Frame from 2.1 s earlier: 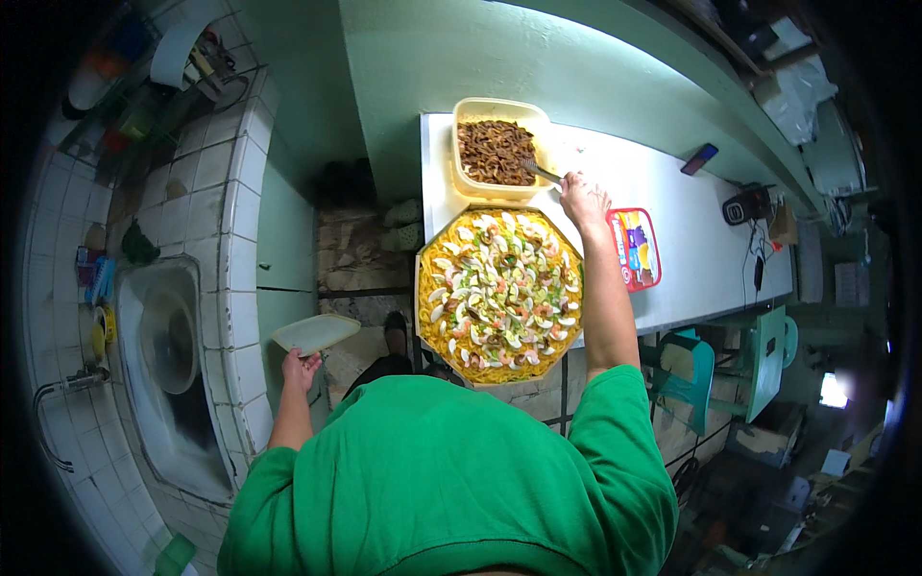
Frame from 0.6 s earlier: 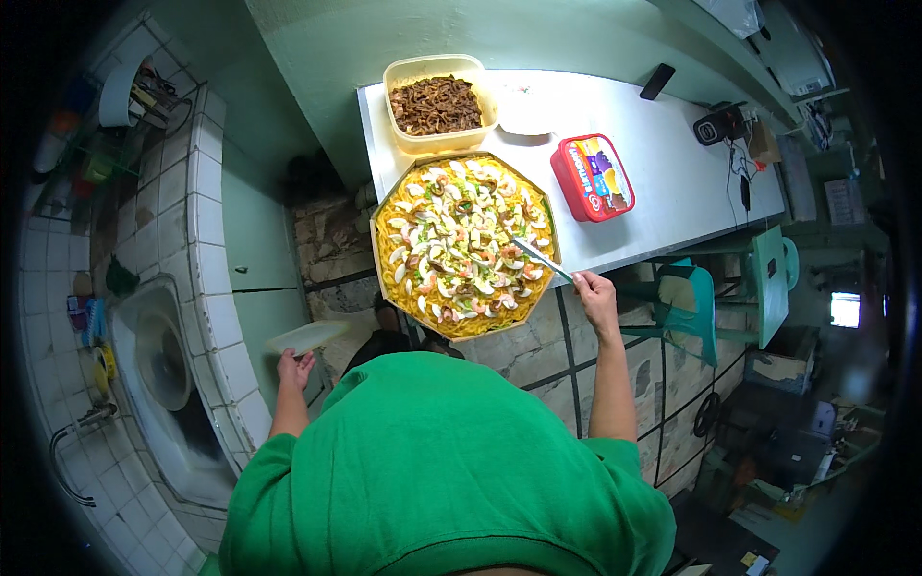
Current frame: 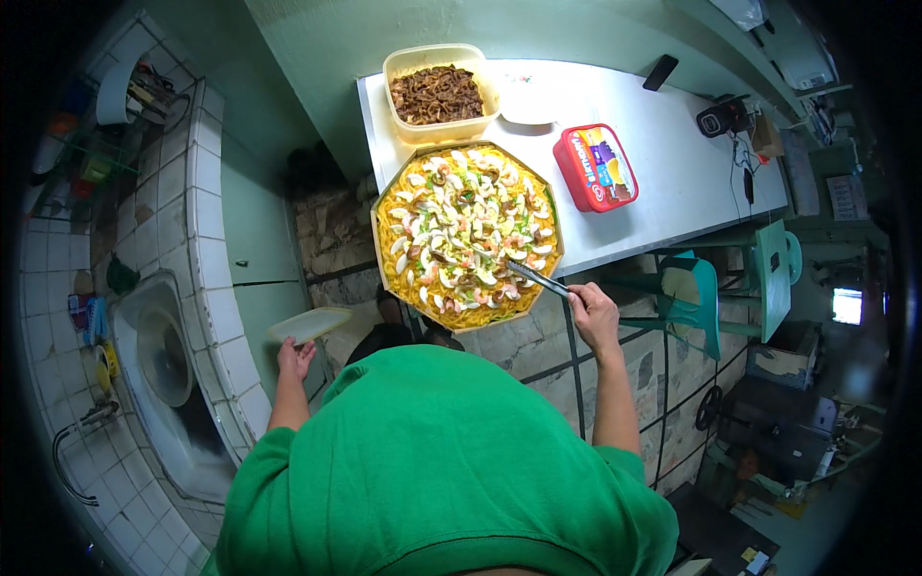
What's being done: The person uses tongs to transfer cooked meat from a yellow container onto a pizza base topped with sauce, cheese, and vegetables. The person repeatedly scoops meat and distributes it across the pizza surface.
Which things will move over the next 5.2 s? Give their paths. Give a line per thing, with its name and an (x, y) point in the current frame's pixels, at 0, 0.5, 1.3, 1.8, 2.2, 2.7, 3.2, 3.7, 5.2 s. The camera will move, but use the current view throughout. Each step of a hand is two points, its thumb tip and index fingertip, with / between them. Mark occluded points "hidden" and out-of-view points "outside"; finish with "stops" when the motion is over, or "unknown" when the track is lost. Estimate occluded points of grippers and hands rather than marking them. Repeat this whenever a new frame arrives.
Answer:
metal tongs: (539, 278) (523, 132) (500, 103) (474, 114) (495, 109) (543, 258) (545, 254) (547, 255) (535, 162)
translucent plastic container lid: (308, 324) (307, 319) (308, 308) (308, 302) (310, 319) (306, 329) (311, 327) (309, 326) (304, 317)
right hand: (574, 294)/(574, 291) (562, 159)/(558, 155) (524, 93)/(523, 93) (498, 118)/(506, 119) (529, 124)/(531, 122) (577, 280)/(575, 276) (576, 278)/(578, 272) (576, 279)/(576, 277) (580, 187)/(577, 180)

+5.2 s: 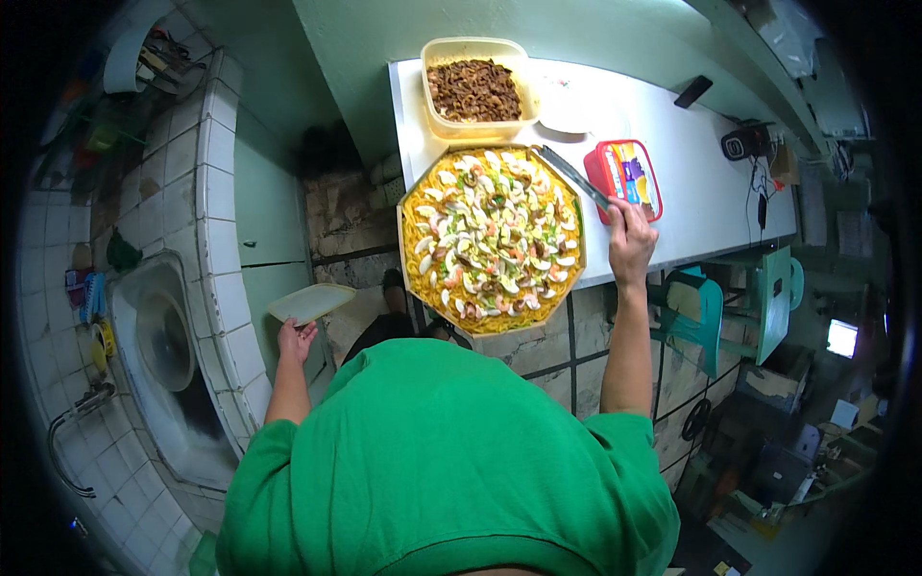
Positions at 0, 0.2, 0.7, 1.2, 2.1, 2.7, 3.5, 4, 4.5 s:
metal tongs: (573, 176) (584, 242) (523, 259) (517, 112) (558, 214) (567, 257) (530, 101) (495, 73) (545, 116)
right hand: (615, 208)/(612, 199) (616, 272)/(615, 266) (555, 278)/(557, 269) (548, 134)/(551, 132) (598, 240)/(597, 236) (592, 287)/(597, 279) (554, 123)/(558, 122) (514, 76)/(521, 80) (575, 139)/(575, 139)

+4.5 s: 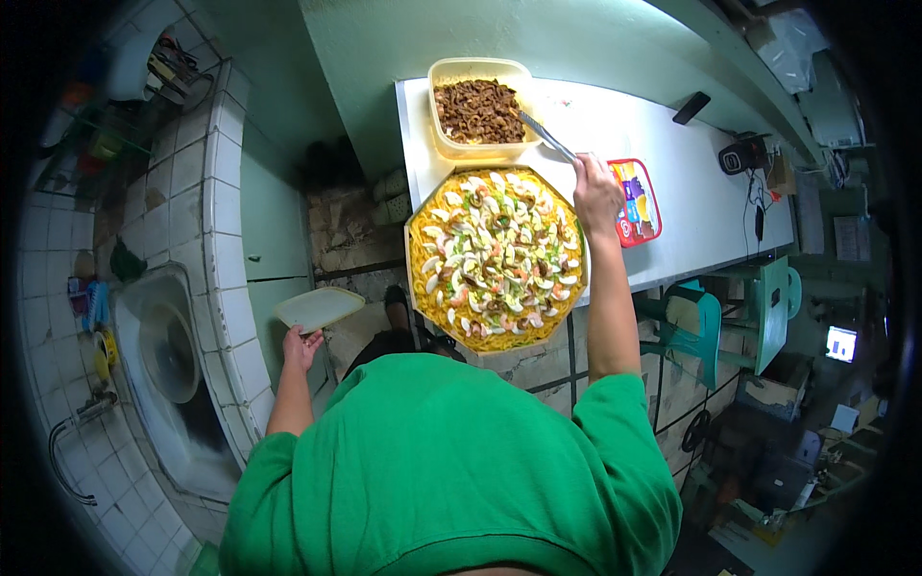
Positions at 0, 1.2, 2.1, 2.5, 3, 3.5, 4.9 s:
metal tongs: (549, 138) (537, 186) (530, 250) (541, 236) (539, 211) (462, 104) (510, 330)
translucent plastic container lid: (320, 308) (322, 308) (322, 312) (321, 313) (318, 314) (315, 309) (323, 331)
left hand: (299, 324)/(304, 323) (301, 325)/(306, 324) (301, 327)/(306, 326) (301, 326)/(306, 326) (300, 327)/(305, 327) (293, 327)/(299, 326) (303, 341)/(308, 341)
right hand: (578, 161)/(578, 161) (570, 209)/(570, 207) (559, 269)/(560, 271) (571, 257)/(572, 261) (575, 232)/(573, 233) (481, 114)/(488, 113) (547, 347)/(547, 341)

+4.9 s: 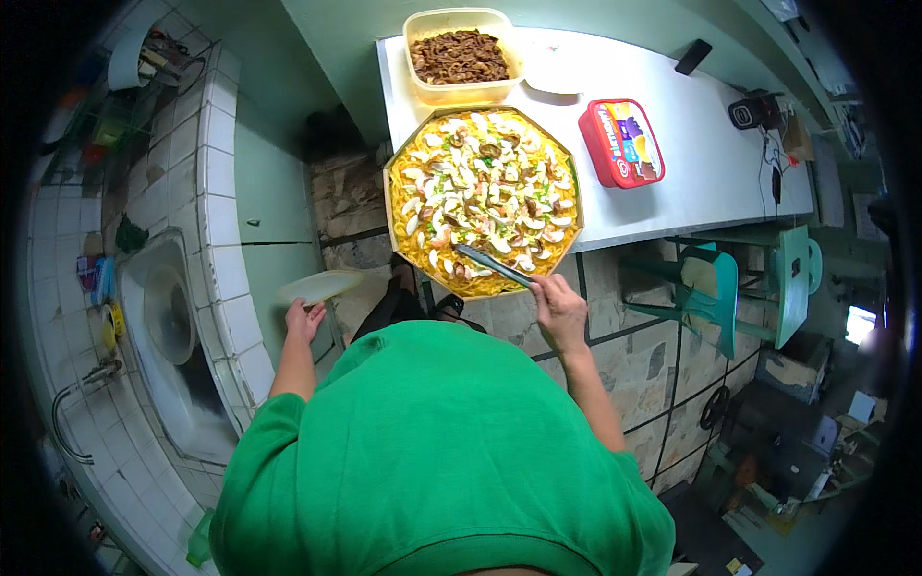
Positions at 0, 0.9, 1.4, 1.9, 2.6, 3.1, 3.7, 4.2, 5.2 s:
metal tongs: (496, 266) (506, 70) (474, 47) (483, 40) (555, 65) (478, 53) (463, 43) (477, 42) (586, 185)
translucent plastic container lid: (321, 287) (324, 249) (320, 258) (315, 261) (317, 260) (317, 253) (313, 269) (314, 270) (319, 279)
left hand: (301, 297)/(307, 298) (303, 268)/(307, 268) (300, 274)/(305, 274) (296, 277)/(302, 277) (296, 275)/(302, 276) (296, 270)/(302, 270) (295, 284)/(300, 284) (296, 286)/(302, 286) (301, 288)/(306, 290)
right hand: (536, 285)/(536, 279) (531, 78)/(539, 82) (491, 51)/(503, 53) (505, 44)/(513, 49) (587, 85)/(588, 89) (503, 58)/(511, 65) (483, 44)/(492, 54) (505, 48)/(512, 55) (621, 211)/(617, 210)

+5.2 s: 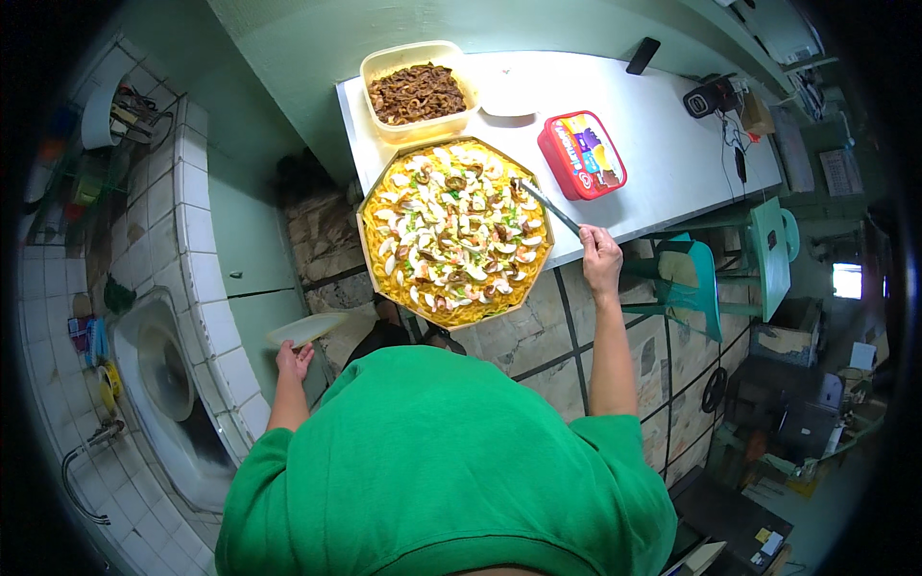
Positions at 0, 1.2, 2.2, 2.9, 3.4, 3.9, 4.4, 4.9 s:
metal tongs: (552, 207) (462, 78) (452, 99) (427, 70) (440, 60) (601, 170) (511, 308) (494, 281)
translucent plastic container lid: (307, 328) (303, 309) (306, 304) (298, 315) (298, 312) (298, 316) (302, 327) (310, 325)
brown cooked meat piece: hidden hidden hidden hidden (399, 52) (565, 130) (468, 296) (467, 294)
right hand: (588, 227)/(585, 226) (478, 74)/(488, 81) (482, 108)/(488, 109) (453, 73)/(456, 71) (472, 72)/(477, 73) (628, 200)/(624, 200) (553, 318)/(551, 317) (533, 292)/(534, 286)

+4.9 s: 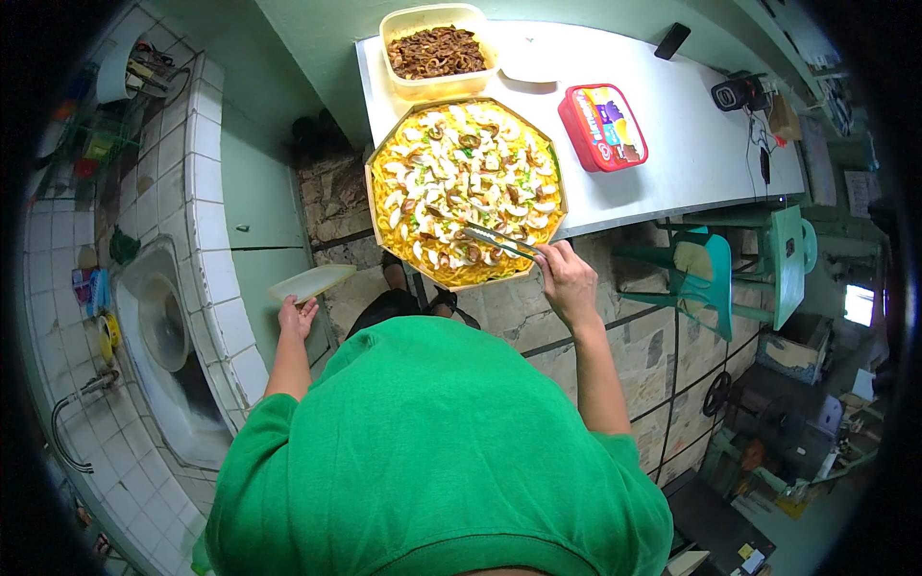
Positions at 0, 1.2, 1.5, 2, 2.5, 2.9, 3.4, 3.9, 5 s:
metal tongs: (501, 242) (488, 69) (454, 62) (474, 58) (584, 183) (568, 183) (567, 213) (567, 209) (568, 202)
brown cooked meat piece: hidden hidden hidden hidden (541, 171) (533, 169) (538, 193) (535, 186) (538, 184)
right hand: (541, 257)/(544, 251) (518, 81)/(523, 83) (470, 61)/(482, 63) (509, 69)/(513, 74) (621, 195)/(619, 192) (604, 198)/(604, 199) (597, 236)/(599, 235) (596, 234)/(597, 235) (597, 221)/(598, 224)

